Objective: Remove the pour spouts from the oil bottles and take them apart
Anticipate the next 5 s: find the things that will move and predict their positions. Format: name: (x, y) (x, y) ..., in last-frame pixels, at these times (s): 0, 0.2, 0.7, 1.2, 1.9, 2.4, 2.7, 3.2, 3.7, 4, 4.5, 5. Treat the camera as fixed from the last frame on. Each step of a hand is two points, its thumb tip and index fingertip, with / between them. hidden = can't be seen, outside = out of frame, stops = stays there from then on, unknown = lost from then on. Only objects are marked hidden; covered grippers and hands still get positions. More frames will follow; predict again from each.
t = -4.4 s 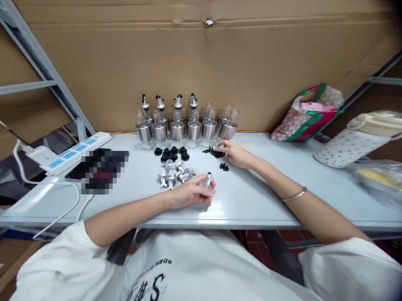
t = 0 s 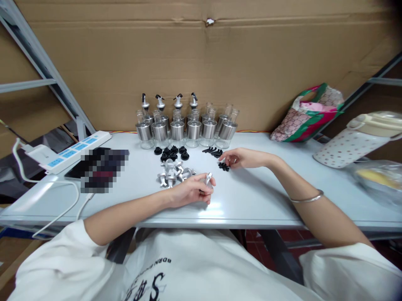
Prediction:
silver pour spout body: (208, 179) (209, 179) (208, 179) (209, 179) (209, 179) (209, 179) (209, 179) (209, 179) (209, 179) (209, 179) (202, 180) (201, 185)
left hand: (212, 192)/(213, 185) (212, 192)/(213, 185) (212, 192)/(213, 185) (212, 192)/(213, 185) (214, 192)/(213, 185) (213, 192)/(214, 186) (213, 192)/(214, 185) (212, 193)/(213, 186) (213, 193)/(213, 186) (213, 192)/(214, 185) (216, 195)/(210, 183) (214, 204)/(211, 195)
right hand: (231, 169)/(220, 164) (229, 172)/(218, 165) (224, 173)/(217, 164) (220, 170)/(217, 166) (217, 171)/(215, 169) (218, 168)/(217, 168) (220, 166)/(219, 165) (226, 166)/(220, 161) (226, 166)/(219, 162) (223, 168)/(217, 161) (217, 160)/(213, 150) (206, 183)/(200, 182)

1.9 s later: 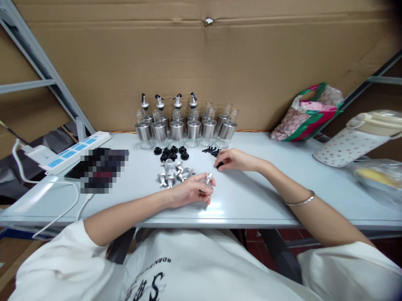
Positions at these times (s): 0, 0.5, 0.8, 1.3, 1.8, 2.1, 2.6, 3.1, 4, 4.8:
silver pour spout body: (209, 179) (208, 179) (209, 179) (208, 179) (208, 179) (209, 179) (202, 180) (201, 186) (205, 197) (204, 174)
left hand: (213, 192)/(213, 185) (212, 192)/(213, 185) (212, 192)/(213, 185) (212, 193)/(213, 186) (212, 193)/(213, 186) (213, 192)/(213, 185) (215, 195)/(209, 183) (214, 204)/(211, 195) (192, 213)/(197, 211) (189, 175)/(192, 177)
right hand: (217, 171)/(215, 169) (217, 168)/(216, 168) (219, 166)/(218, 165) (225, 165)/(219, 160) (225, 166)/(219, 162) (223, 168)/(216, 161) (217, 160)/(212, 150) (206, 183)/(200, 182) (209, 190)/(208, 196) (209, 179)/(211, 175)

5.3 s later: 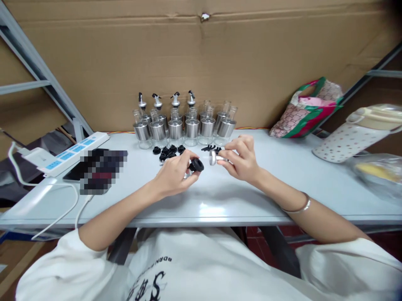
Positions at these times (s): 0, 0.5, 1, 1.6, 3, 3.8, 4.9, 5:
silver pour spout body: (214, 158) (212, 153) (206, 153) (194, 163) hidden hidden hidden hidden
black ribbed spout stopper: (196, 165) (159, 142) (159, 153) (160, 150) hidden hidden hidden hidden
glass oil bottle with steel sleeve: (191, 115) (191, 115) (191, 115) (191, 115) (191, 115) (191, 115) (197, 80) (213, 67)
silver pour spout body: (191, 100) (191, 100) (191, 100) (191, 100) (191, 100) (191, 100) (210, 43) (242, 13)
black spout lever: (191, 93) (191, 93) (191, 93) (191, 93) (191, 93) (191, 93) (216, 23) outside
black ribbed spout stopper: hidden hidden hidden hidden hidden hidden (207, 53) (237, 29)
left hand: (196, 171)/(199, 161) (159, 147)/(159, 137) (154, 155)/(159, 151) (160, 152)/(163, 146) (185, 177)/(188, 168) (201, 208)/(202, 209) (202, 203)/(206, 205) (204, 205)/(209, 199)
right hand: (216, 165)/(216, 159) (215, 155)/(216, 154) (211, 156)/(208, 152) (202, 171)/(196, 166) (201, 184)/(191, 176) (217, 121)/(215, 110) (212, 23)/(207, 33) outside

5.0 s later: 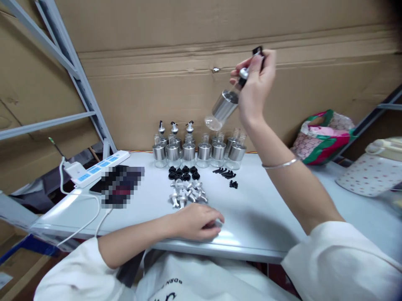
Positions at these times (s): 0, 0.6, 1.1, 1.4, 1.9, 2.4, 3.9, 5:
glass oil bottle with steel sleeve: (224, 107) (214, 202) (211, 206) (210, 208) (210, 223) (213, 223) (218, 152) (204, 144)
silver pour spout body: (245, 74) (217, 169) (215, 178) (215, 180) (209, 190) (213, 184) (242, 113) (214, 159)
black spout lever: (258, 52) (215, 153) (214, 165) (214, 168) (203, 178) (210, 169) (236, 101) (214, 168)
black ribbed spout stopper: (242, 82) hidden hidden hidden hidden (214, 194) (246, 122) (220, 186)
left hand: (217, 230)/(222, 223) (225, 229)/(207, 180) (223, 229)/(211, 188) (223, 230)/(214, 187) (217, 249)/(222, 232) unknown
right hand: (251, 53)/(244, 64) (219, 156)/(215, 162) (211, 181)/(207, 167) (211, 183)/(207, 178) (205, 197)/(204, 195) (220, 182)/(205, 185) (221, 133)/(227, 115) (211, 165)/(210, 162)

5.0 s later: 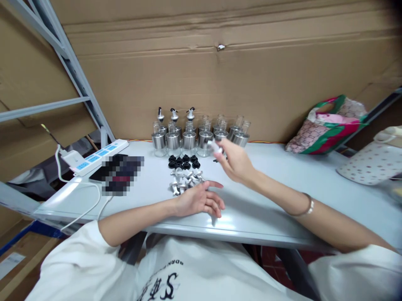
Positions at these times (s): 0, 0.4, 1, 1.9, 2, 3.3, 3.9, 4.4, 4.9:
silver pour spout body: (215, 147) (212, 189) (213, 195) (213, 195) (213, 194) (209, 192) (210, 195) stops
black spout lever: (216, 156) (208, 176) (215, 183) (224, 165) (228, 158) hidden hidden hidden hidden
small black spout tip cap: hidden hidden hidden (215, 182) (215, 181) (215, 181) (228, 167) (235, 159) (238, 170)
black ribbed spout stopper: (221, 175) (211, 196) (211, 202) (209, 202) (210, 201) hidden hidden hidden hidden
left hand: (209, 181)/(223, 191) (211, 178)/(214, 201) (213, 187)/(211, 206) (216, 190)/(208, 207) (216, 189)/(208, 205) (213, 182)/(207, 200) (214, 187)/(206, 202) stops
right hand: (213, 154)/(212, 150) (212, 195)/(215, 186) (214, 191)/(212, 180) (229, 166)/(222, 169) (229, 154)/(230, 158) (219, 183)/(211, 182) (229, 166)/(228, 176) (237, 158)/(235, 161) (244, 169)/(239, 172)

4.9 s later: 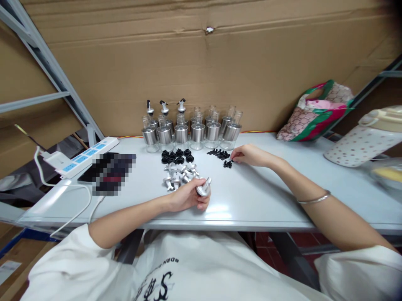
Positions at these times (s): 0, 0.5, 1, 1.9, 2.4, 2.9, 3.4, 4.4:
silver pour spout body: (205, 188) (204, 187) (203, 195) (207, 184) (211, 167) (182, 151) (186, 151) (186, 151)
black ribbed spout stopper: hidden hidden hidden (202, 183) (170, 167) (160, 173) (163, 176) (165, 175)
glass oil bottle with steel sleeve and spout: (181, 120) (181, 120) (181, 120) (181, 120) (181, 120) (181, 120) (181, 119) (208, 84)
left hand: (208, 180)/(200, 194) (208, 177)/(201, 194) (204, 178)/(197, 201) (202, 177)/(196, 195) (177, 174)/(174, 166) (153, 171)/(158, 174) (157, 175)/(167, 173) (181, 144)/(171, 125)
right hand: (237, 160)/(232, 163) (233, 160)/(227, 163) (211, 199)/(207, 191) (217, 183)/(214, 186) (210, 162)/(222, 176) (185, 150)/(185, 151) (185, 112)/(183, 109) outside/(229, 11)

